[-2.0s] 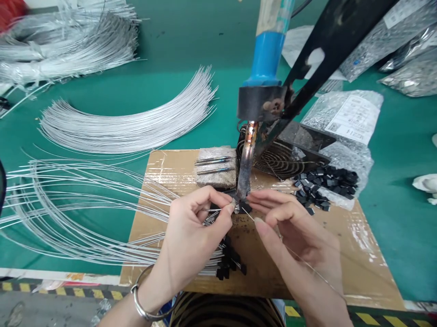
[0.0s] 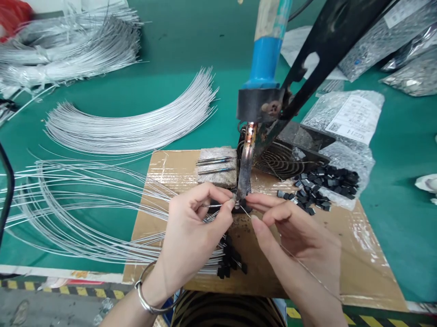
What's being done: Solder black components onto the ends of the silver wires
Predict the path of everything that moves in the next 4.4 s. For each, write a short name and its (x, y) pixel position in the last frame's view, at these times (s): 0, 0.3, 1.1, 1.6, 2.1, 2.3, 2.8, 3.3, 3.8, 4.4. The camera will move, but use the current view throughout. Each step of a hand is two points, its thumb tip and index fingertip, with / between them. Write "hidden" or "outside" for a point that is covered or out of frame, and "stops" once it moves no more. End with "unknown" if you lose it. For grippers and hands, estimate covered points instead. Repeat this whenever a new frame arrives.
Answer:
thin solder wire: (290, 254) (288, 256) (287, 258) (287, 259) (287, 259) stops
right hand: (255, 219)/(263, 235) (254, 221)/(261, 236) (253, 222)/(259, 235) (252, 224)/(259, 236) (252, 224)/(257, 234) (252, 224)/(257, 234) (253, 222)/(256, 232) (251, 223)/(253, 231) (251, 223)/(251, 228) (251, 223)/(250, 227)

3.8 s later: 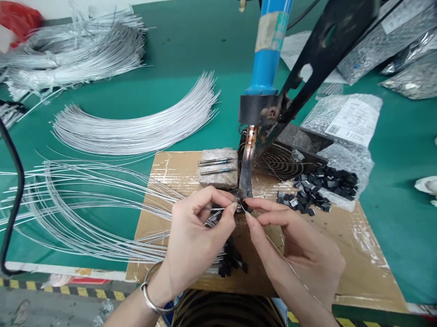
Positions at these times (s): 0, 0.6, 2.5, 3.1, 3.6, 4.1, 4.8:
thin solder wire: (284, 259) (284, 259) (357, 234) hidden hidden (281, 265) (284, 267)
pair of silver wires: hidden hidden hidden (151, 138) (203, 236) (213, 240) (225, 238)
left hand: (234, 208)/(236, 214) (233, 206)/(235, 214) (180, 137)/(177, 127) (156, 135)/(153, 142) (190, 229)/(182, 237) (201, 227)/(195, 236) (228, 243)/(232, 244)
right hand: (252, 222)/(252, 227) (252, 222)/(251, 226) (365, 222)/(335, 223) unknown

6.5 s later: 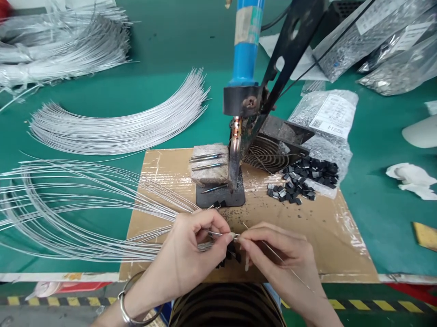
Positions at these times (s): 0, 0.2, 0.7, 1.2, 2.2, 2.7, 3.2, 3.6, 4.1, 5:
thin solder wire: (279, 257) (280, 257) (296, 242) (277, 250) (275, 245) (274, 244) stops
pair of silver wires: (217, 233) (219, 236) (215, 230) (212, 225) (215, 224) stops
left hand: (229, 233)/(227, 243) (232, 238)/(229, 247) (225, 228)/(222, 240) (225, 222)/(224, 232) (227, 224)/(224, 233) (225, 226)/(223, 237) (225, 225)/(222, 237) (224, 225)/(224, 236) stops
right hand: (242, 241)/(238, 249) (246, 240)/(243, 250) (270, 221)/(257, 224) (242, 226)/(233, 228) (238, 227)/(232, 223) (240, 227)/(235, 231) (239, 225)/(233, 232) (239, 225)/(232, 227) (240, 225)/(233, 230) (242, 223)/(236, 230)

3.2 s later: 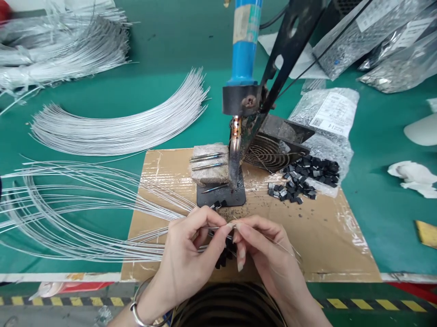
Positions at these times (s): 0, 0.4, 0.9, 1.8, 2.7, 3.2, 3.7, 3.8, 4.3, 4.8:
left hand: (226, 225)/(223, 237) (225, 225)/(225, 235) (225, 224)/(225, 234) (227, 222)/(228, 233) (231, 222)/(229, 237) (229, 222)/(227, 233) (227, 223)/(228, 227) (227, 223)/(230, 227) (228, 225)/(230, 228) (230, 226)/(230, 233)
right hand: (240, 224)/(234, 232) (240, 224)/(233, 227) (241, 224)/(234, 230) (243, 222)/(237, 230) (244, 220)/(236, 224) (250, 217)/(242, 220) (241, 226)/(237, 223) (242, 225)/(237, 224) (241, 226)/(237, 226) (243, 227)/(240, 232)

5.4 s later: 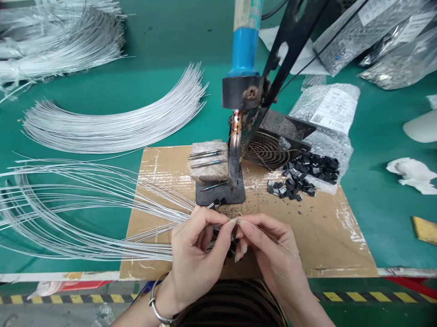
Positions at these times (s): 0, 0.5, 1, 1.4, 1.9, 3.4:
pair of silver wires: (218, 225) (218, 228) (218, 226) (217, 224) (218, 225) (200, 220)
left hand: (228, 225)/(230, 231) (228, 227)/(231, 233) (227, 225)/(228, 229) (227, 224)/(228, 230) (228, 224)/(229, 231) (226, 227)/(213, 216)
right hand: (243, 223)/(238, 227) (243, 224)/(242, 235) (243, 224)/(239, 227) (244, 223)/(237, 226) (244, 224)/(239, 228) (403, 219)/(316, 204)

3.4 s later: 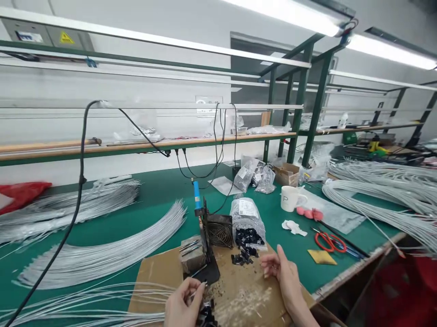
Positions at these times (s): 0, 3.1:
pair of silver wires: (195, 292) (195, 301)
left hand: (209, 279)/(203, 295) (203, 299)/(201, 299)

